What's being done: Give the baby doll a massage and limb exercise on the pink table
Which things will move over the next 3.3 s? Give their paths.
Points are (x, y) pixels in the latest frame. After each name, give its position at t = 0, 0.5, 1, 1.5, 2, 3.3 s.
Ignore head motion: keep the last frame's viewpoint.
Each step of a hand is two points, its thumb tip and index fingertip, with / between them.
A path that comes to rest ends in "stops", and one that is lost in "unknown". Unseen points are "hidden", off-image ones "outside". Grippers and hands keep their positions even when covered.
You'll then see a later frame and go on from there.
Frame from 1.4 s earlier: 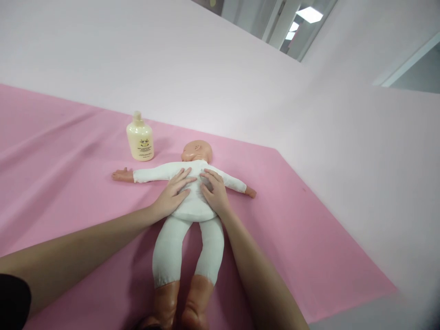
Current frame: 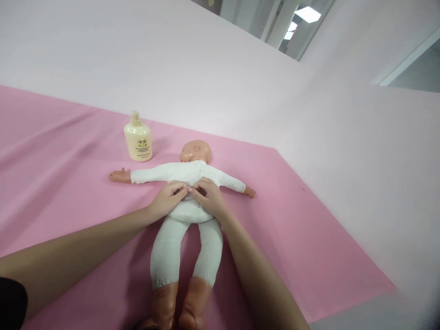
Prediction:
left hand: (191, 187)/(184, 197) (188, 186)/(182, 170) (185, 185)/(184, 174) (183, 183)/(184, 176) (171, 170)/(171, 182) (194, 189)/(195, 174)
right hand: (186, 187)/(194, 195) (192, 185)/(189, 172) (198, 182)/(200, 168) (210, 177)/(214, 170) (215, 177)/(215, 181) (218, 175)/(221, 168)

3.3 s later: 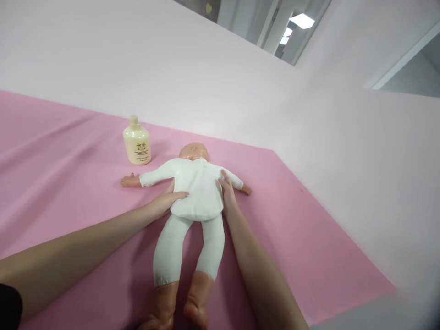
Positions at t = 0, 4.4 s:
baby doll with white cloth body: (197, 194) outside
left hand: (194, 191)/(194, 176) outside/(226, 272)
right hand: (217, 177)/(220, 171) outside/(246, 276)

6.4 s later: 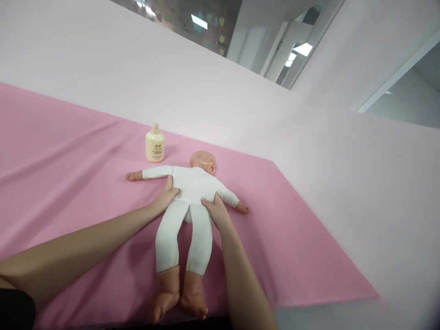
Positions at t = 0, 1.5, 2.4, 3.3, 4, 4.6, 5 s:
left hand: (182, 189)/(182, 172) (206, 168)/(202, 155) (194, 158)/(190, 157) (198, 162)/(191, 148) (196, 161)/(195, 147) stops
right hand: (200, 198)/(205, 190) (214, 189)/(213, 181) unknown

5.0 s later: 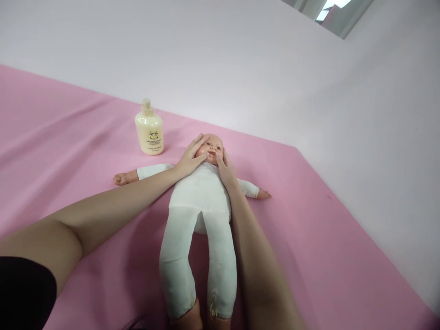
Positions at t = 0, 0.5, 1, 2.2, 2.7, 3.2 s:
left hand: (210, 152)/(208, 137) (207, 152)/(199, 135) (207, 149)/(200, 134) (208, 151)/(200, 134) (208, 152)/(206, 135) (209, 150)/(200, 133)

